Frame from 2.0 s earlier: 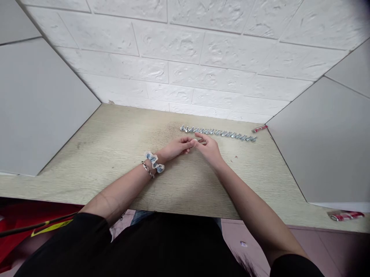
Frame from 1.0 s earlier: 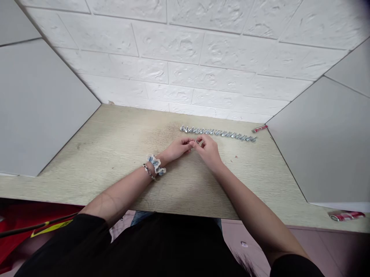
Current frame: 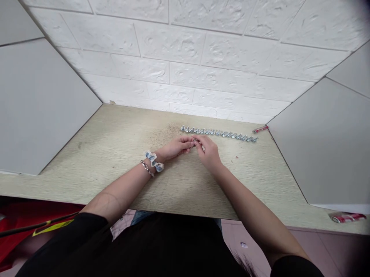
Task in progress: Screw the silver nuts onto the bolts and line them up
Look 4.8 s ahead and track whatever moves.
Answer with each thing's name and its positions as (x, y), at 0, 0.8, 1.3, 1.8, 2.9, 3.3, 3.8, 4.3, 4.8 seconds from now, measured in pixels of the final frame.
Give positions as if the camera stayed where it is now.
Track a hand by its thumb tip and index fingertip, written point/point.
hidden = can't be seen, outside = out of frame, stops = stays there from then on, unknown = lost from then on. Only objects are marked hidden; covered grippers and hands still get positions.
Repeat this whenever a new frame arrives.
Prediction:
right hand: (196, 143)/(189, 138) (192, 142)/(195, 141) (196, 142)/(189, 140) (196, 144)/(194, 139) (195, 142)/(197, 147) (196, 143)/(190, 142) (194, 143)/(191, 139) (194, 142)/(191, 141) (199, 139)/(193, 137)

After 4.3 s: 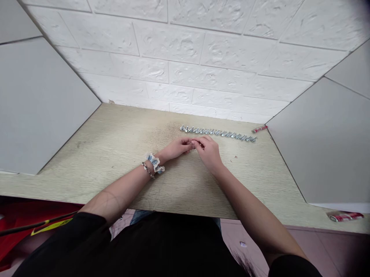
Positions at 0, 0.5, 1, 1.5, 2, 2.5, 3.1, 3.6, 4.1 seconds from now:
silver bolt: (191, 142) (192, 141) (187, 131) (188, 132) (191, 139) (192, 140) (191, 142) (192, 142) (187, 136)
silver hex nut: (194, 142) (197, 138) (186, 151) stops
silver flat washer: hidden (194, 141) (188, 131) (189, 131) (193, 139) (194, 140) (194, 142) (196, 139) (194, 150)
left hand: (197, 146)/(194, 150) (195, 143)/(195, 144) (190, 132)/(187, 135) (189, 133)/(186, 133) (194, 140)/(194, 140) (194, 142)/(196, 140) (193, 139)/(198, 139) (193, 144)/(197, 142) (186, 136)/(188, 135)
right hand: (193, 142)/(190, 141) (198, 139)/(193, 136) (187, 153)/(180, 154) (186, 155)/(180, 154) (192, 144)/(195, 138) (192, 145)/(194, 135) (192, 144)/(194, 134) (194, 142)/(197, 132) (195, 154)/(193, 152)

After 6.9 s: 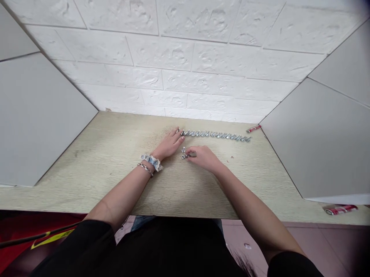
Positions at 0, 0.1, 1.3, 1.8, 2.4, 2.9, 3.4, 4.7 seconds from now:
silver bolt with nut and washer: (180, 132) (180, 132) (190, 138) (189, 139) (190, 142) stops
left hand: (184, 137)/(183, 131) (184, 136)/(183, 131) (187, 140)/(191, 139) (189, 142)/(190, 138) (192, 144)/(191, 144) (192, 144)/(192, 144) (192, 145)/(192, 144) (190, 143)/(189, 147)
right hand: (188, 159)/(184, 156) (188, 159)/(184, 155) (191, 139)/(189, 141) (191, 140)/(189, 142) (190, 140)/(189, 144) (191, 142)/(191, 145) (191, 145)/(191, 143) (191, 147)/(191, 145)

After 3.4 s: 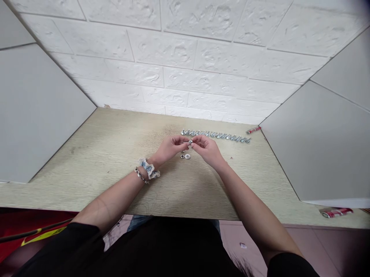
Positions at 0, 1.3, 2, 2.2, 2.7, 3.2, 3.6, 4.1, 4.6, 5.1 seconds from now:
right hand: (191, 144)/(191, 142) (191, 147)/(190, 145) (192, 139)/(192, 149) (191, 142)/(191, 146) (192, 146)/(192, 147) (193, 137)/(193, 151) (191, 141)/(191, 147) (190, 145)/(191, 145) (188, 147)/(194, 132) (193, 138)/(192, 150)

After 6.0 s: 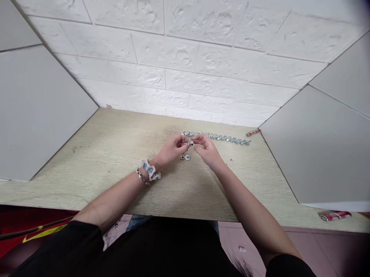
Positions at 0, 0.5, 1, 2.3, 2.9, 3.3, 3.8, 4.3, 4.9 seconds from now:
right hand: (193, 145)/(193, 141) (192, 142)/(193, 152) (197, 147)/(194, 141) (197, 143)/(196, 146) (192, 142)/(195, 149) (193, 147)/(191, 144) (198, 142)/(197, 145) (193, 142)/(194, 148) (202, 137)/(199, 145)

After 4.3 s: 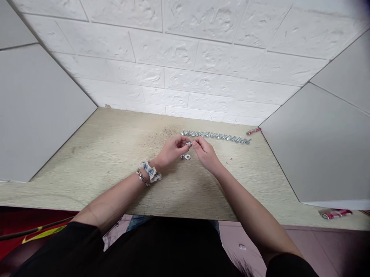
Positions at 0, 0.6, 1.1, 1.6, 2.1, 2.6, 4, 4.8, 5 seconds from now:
right hand: (192, 142)/(193, 148) (202, 136)/(198, 145) (191, 142)/(192, 145) (200, 141)/(198, 142) (192, 141)/(193, 149) (195, 144)/(194, 140) (193, 139)/(195, 152) (198, 142)/(197, 142) (198, 135)/(198, 150)

